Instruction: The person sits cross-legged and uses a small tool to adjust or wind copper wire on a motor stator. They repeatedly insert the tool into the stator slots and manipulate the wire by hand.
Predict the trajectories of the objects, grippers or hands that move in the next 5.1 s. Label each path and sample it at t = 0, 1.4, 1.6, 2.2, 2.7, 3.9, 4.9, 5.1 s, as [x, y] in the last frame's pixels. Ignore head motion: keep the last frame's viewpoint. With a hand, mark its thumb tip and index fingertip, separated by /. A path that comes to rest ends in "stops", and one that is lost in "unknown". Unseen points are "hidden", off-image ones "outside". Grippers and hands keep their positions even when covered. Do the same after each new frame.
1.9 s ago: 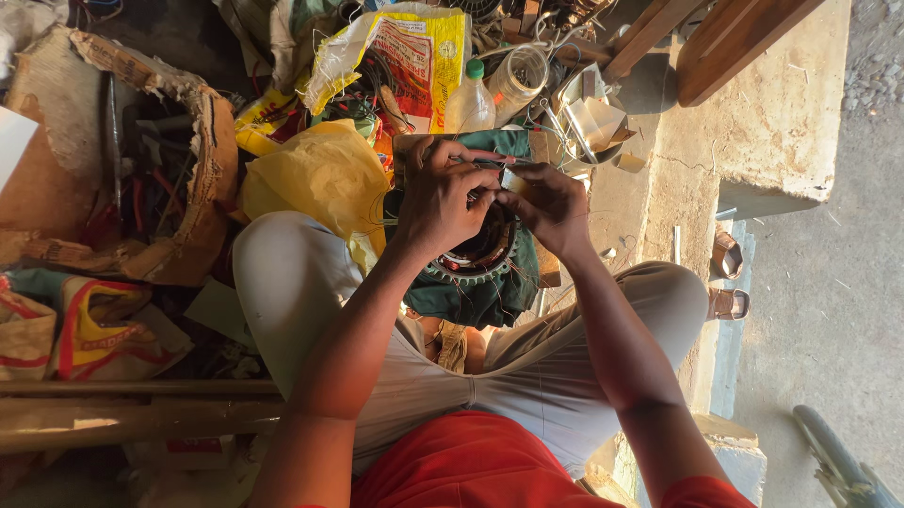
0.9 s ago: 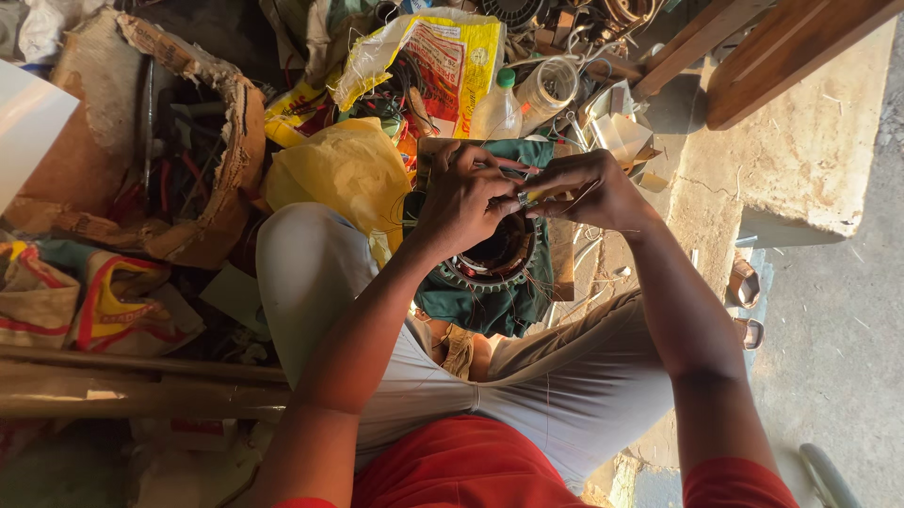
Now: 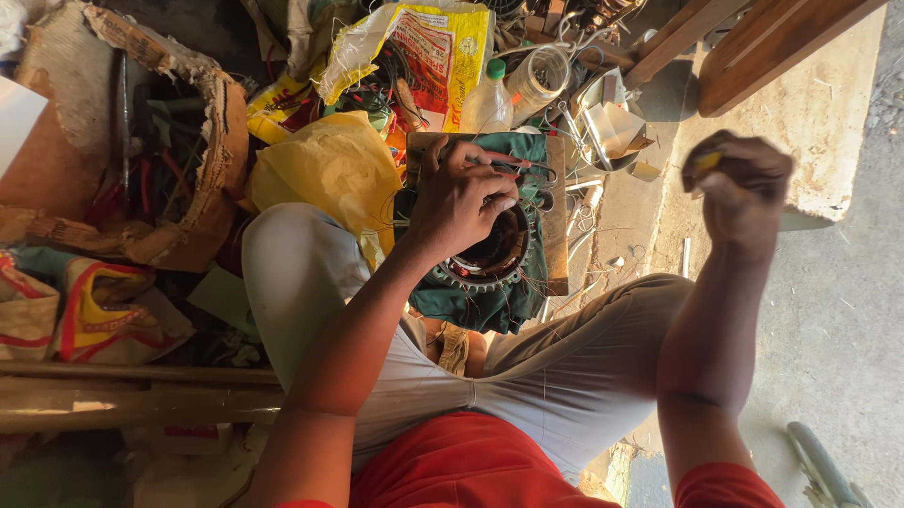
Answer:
yellow hacksaw blade: [705, 164] [542, 210] [550, 208] [533, 202] [535, 201] [591, 275] [638, 237] [594, 214]
right hand: [689, 181]/[695, 170] [531, 216]/[522, 203] [541, 216]/[535, 205] [513, 212]/[519, 180] [519, 212]/[519, 196] [574, 231]/[572, 199] [645, 170]/[635, 148] [553, 200]/[540, 183]

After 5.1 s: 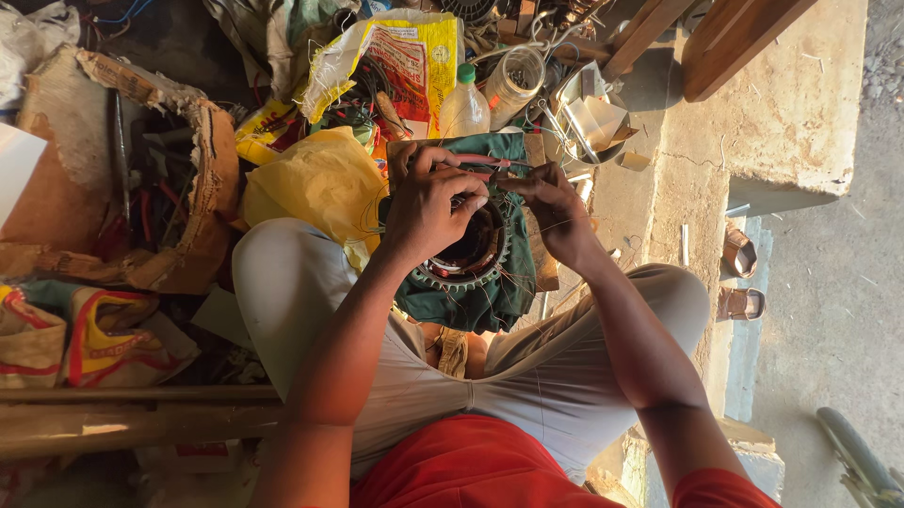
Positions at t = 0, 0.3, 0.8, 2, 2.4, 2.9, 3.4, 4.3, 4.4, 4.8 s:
yellow hacksaw blade: [569, 207] [505, 180] [515, 192] [510, 205] [535, 204] [547, 202] [560, 201] [599, 180] [616, 187] [513, 207]
right hand: [528, 196]/[513, 179] [507, 202]/[506, 166] [503, 207]/[506, 182] [492, 215]/[490, 200] [522, 210]/[517, 202] [532, 197]/[530, 177] [492, 211]/[492, 197] [590, 179]/[602, 159] [602, 178]/[615, 170] [493, 222]/[503, 191]

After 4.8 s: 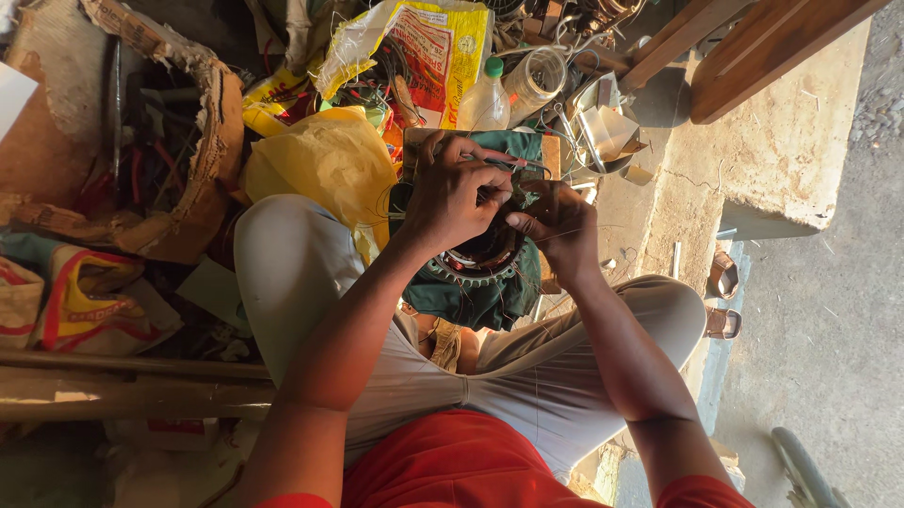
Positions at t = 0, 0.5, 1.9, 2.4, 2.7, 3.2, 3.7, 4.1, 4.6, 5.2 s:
yellow hacksaw blade: [534, 206] [532, 200] [590, 194] [567, 202] [535, 209] [534, 204] [557, 207] [577, 209] [616, 196] [603, 172]
right hand: [512, 219]/[524, 188] [521, 212]/[524, 187] [567, 199]/[582, 187] [559, 211]/[556, 191] [519, 223]/[526, 200] [519, 211]/[521, 200] [647, 188]/[658, 175] [511, 200]/[523, 187] [580, 198]/[592, 205] [522, 203]/[527, 190]

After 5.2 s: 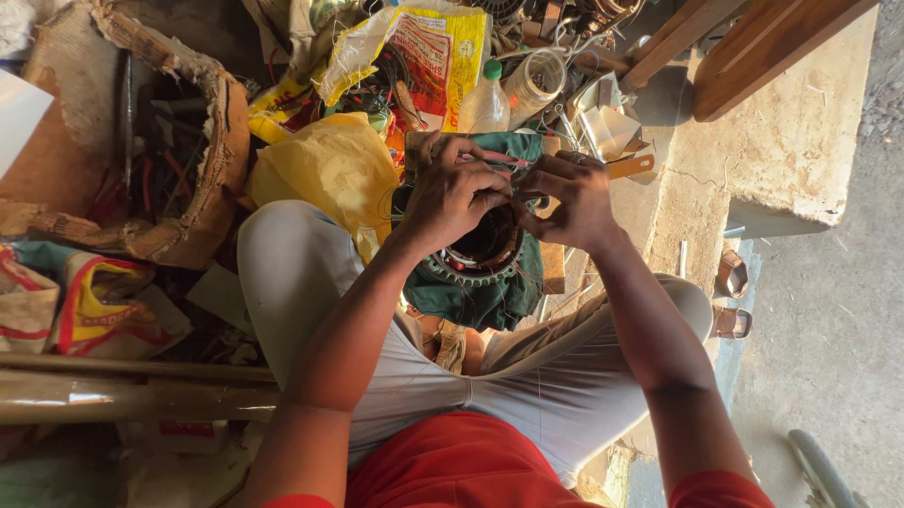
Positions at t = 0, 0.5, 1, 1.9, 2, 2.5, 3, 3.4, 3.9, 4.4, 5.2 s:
yellow hacksaw blade: [600, 172] [596, 159] [604, 207] [525, 268] [522, 267] [531, 268] [547, 264] [639, 244] hidden hidden [601, 192]
thin copper wire leads: [513, 198] [513, 198] [509, 193] [508, 194] [510, 194] [510, 193] [511, 189] [494, 197] [472, 198] [463, 194] [489, 179]
left hand: [506, 204]/[505, 194] [505, 205]/[506, 190] [502, 191]/[498, 188] [499, 197]/[495, 197] [496, 197]/[493, 197] [498, 198]/[497, 197] [503, 200]/[499, 191] [509, 204]/[506, 190] [471, 177]/[464, 167] [450, 163]/[445, 160] [481, 183]/[470, 163]
right hand: [520, 203]/[525, 190] [523, 208]/[530, 203] [618, 170]/[627, 148] [521, 196]/[516, 191] [523, 196]/[520, 189] [525, 199]/[517, 190] [543, 192]/[539, 185] [642, 164]/[657, 152] [582, 188]/[594, 177] [575, 191]/[576, 179] [535, 192]/[534, 169]

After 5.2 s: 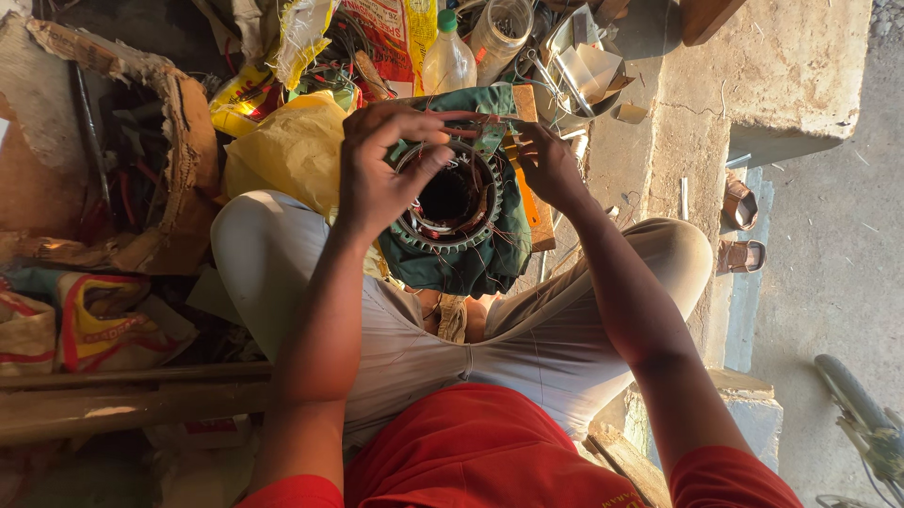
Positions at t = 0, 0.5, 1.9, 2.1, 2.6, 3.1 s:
thin copper wire leads: [455, 145] [473, 151] [468, 162] [465, 150] [460, 142] [411, 161]
left hand: [446, 151]/[431, 131] [468, 148]/[467, 126] [456, 160]/[453, 148] [460, 146]/[452, 124] [455, 129]/[442, 113] [354, 88]/[332, 72]
right hand: [520, 154]/[516, 130] [489, 189]/[492, 166] [486, 196]/[487, 186] [516, 167]/[523, 165] [595, 109]/[598, 111] [520, 146]/[522, 137]

